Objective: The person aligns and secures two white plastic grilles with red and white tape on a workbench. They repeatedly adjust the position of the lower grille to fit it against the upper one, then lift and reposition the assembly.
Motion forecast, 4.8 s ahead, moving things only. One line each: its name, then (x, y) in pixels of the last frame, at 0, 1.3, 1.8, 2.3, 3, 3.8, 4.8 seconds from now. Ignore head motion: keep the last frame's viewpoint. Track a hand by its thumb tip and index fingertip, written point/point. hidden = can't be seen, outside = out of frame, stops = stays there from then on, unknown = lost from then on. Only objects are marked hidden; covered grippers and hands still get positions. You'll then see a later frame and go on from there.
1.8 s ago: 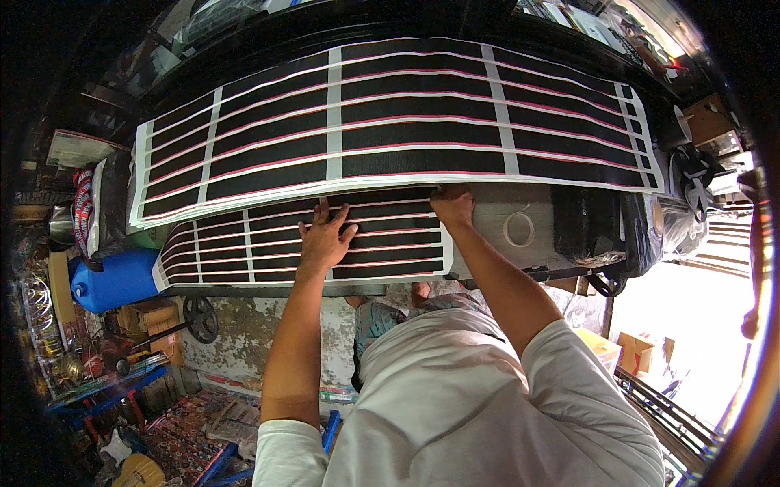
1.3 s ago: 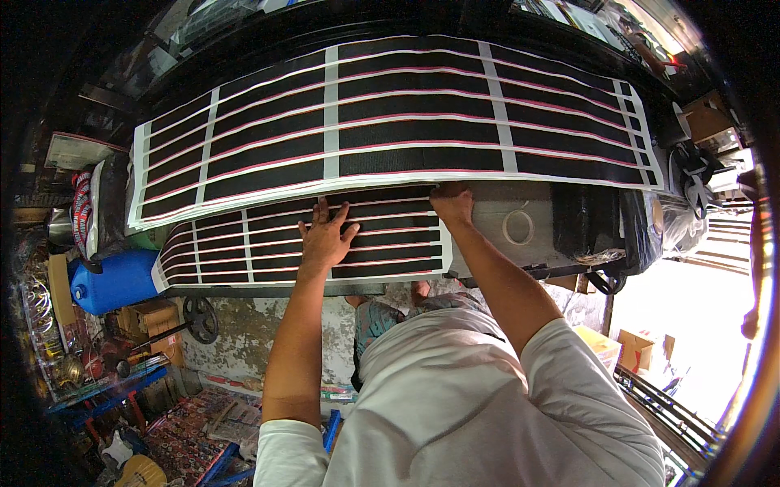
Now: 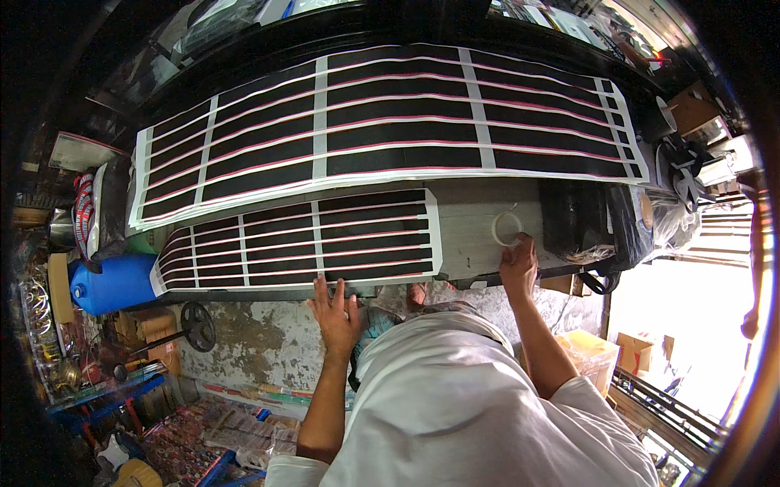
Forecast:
right hand: (505, 252)/(510, 239) (432, 274)/(425, 262) (419, 269)/(412, 263) (420, 269)/(412, 264) (421, 270)/(412, 265) (479, 255)/(479, 241) (434, 274)/(423, 264)

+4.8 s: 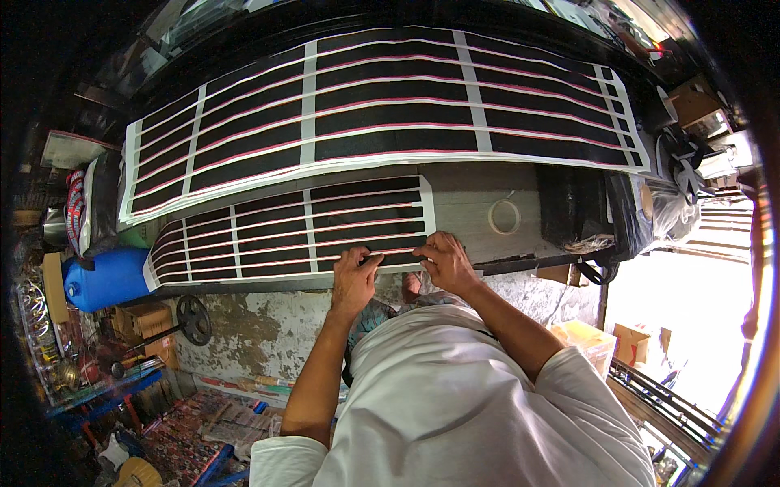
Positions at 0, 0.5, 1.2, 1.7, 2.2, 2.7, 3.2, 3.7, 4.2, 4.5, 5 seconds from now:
roll of white tape: (503, 217) (505, 218) (400, 256) (396, 274) (400, 282) (416, 268) (415, 253) (416, 295) (416, 299) (415, 298) (417, 293)
left hand: (374, 269)/(383, 256) (361, 269)/(363, 255) (400, 265)/(396, 241) (396, 265)/(398, 258) (402, 272)/(403, 267) (420, 284)/(425, 280) (423, 269)/(427, 266) (421, 278)/(422, 290) stops
right hand: (428, 263)/(417, 253) (501, 238)/(503, 224) (420, 263)/(420, 246) (404, 253)/(405, 247) (405, 263)/(408, 257) (420, 172)/(419, 156) (406, 169)/(401, 146) (389, 150)/(395, 122) (389, 154)/(396, 123) (391, 154)/(398, 122) (416, 269)/(415, 255)

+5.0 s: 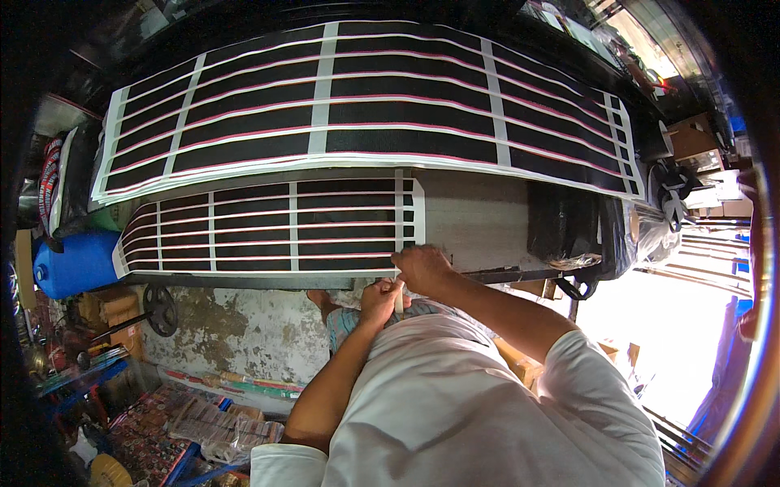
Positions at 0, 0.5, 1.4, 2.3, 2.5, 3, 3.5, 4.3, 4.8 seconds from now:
roll of white tape: (399, 298) (392, 289) (457, 240) (473, 222) stops
left hand: (401, 282)/(400, 289) (401, 283)/(401, 281) (348, 287)/(339, 274) (318, 272)/(305, 264) (318, 267)/(305, 260) (327, 268)/(314, 260) (344, 267)/(339, 259) (379, 266)/(381, 258) (380, 263)/(385, 256)
right hand: (400, 274)/(399, 260) (402, 277)/(401, 266) (469, 242)/(472, 237) (408, 269)/(407, 255) (408, 266)/(407, 252) (409, 266)/(408, 253) (411, 265)/(415, 254) (410, 262)/(409, 256) (411, 261)/(417, 249)

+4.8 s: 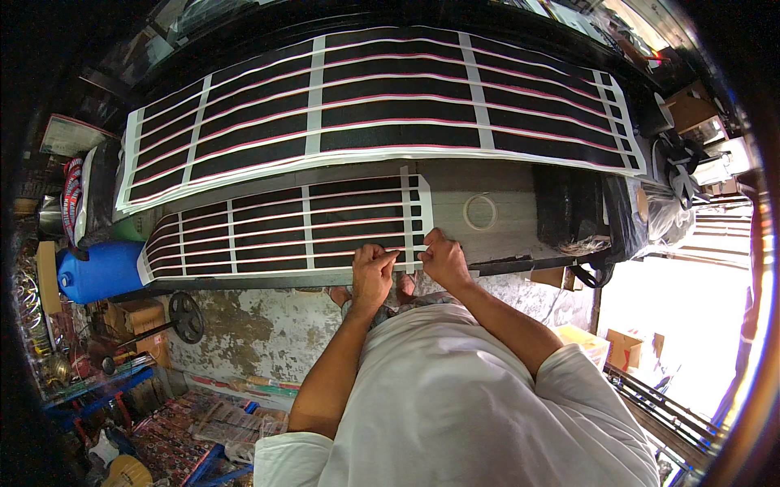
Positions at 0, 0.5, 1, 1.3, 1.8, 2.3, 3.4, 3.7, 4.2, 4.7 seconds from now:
left hand: (393, 259)/(397, 251) (393, 259)/(395, 252) (389, 264)/(393, 252) (323, 268)/(322, 258) (321, 267)/(312, 261) (332, 268)/(317, 260) (373, 264)/(371, 257) (385, 263)/(384, 254) (379, 261)/(381, 254) (389, 260)/(387, 256)
right hand: (423, 255)/(428, 243) (427, 254)/(434, 244) (425, 270)/(422, 255) (422, 273)/(421, 257) (421, 276)/(416, 253) (419, 275)/(417, 253) (420, 260)/(417, 252) (421, 260)/(419, 251) (421, 261)/(424, 244) (424, 260)/(425, 246)

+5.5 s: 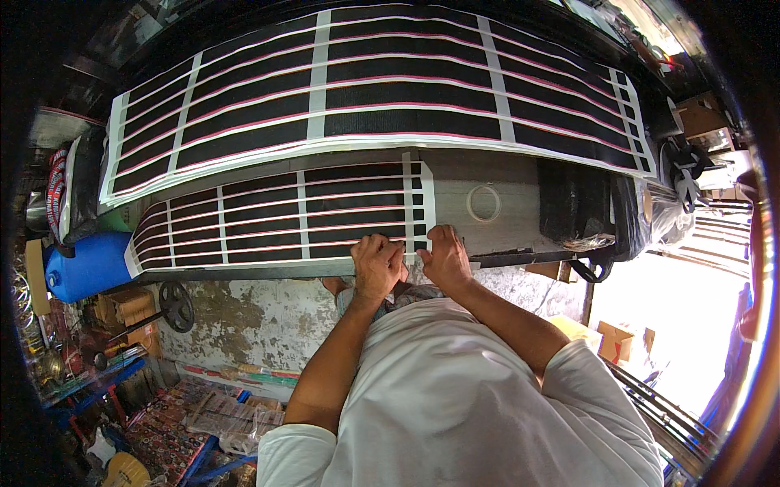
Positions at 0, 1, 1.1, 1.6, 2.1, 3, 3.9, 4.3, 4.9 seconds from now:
left hand: (403, 251)/(399, 246) (401, 253)/(401, 244) (401, 252)/(401, 244) (400, 252)/(399, 245) (400, 252)/(401, 244) (391, 253)/(395, 243) (309, 252)/(298, 235) stops
right hand: (424, 254)/(431, 240) (425, 252)/(427, 237) (425, 253)/(423, 239) (417, 257)/(411, 243) (416, 258)/(409, 241) (426, 250)/(423, 239) (421, 231)/(427, 220) stops

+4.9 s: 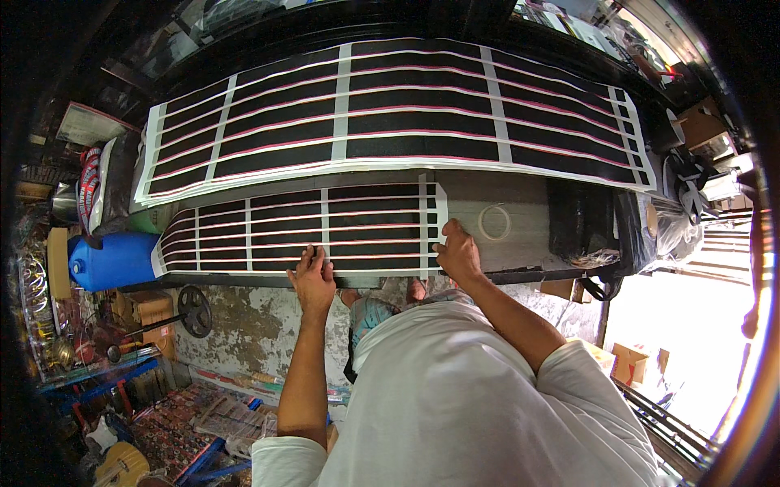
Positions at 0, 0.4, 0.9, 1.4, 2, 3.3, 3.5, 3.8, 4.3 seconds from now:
right hand: (440, 250)/(445, 236) (439, 261)/(430, 246) (433, 255)/(425, 242) (428, 256)/(424, 241) (431, 249)/(430, 241) (433, 234)/(441, 222) (434, 234)/(442, 222) (435, 232)/(441, 221) (441, 238)/(442, 227)

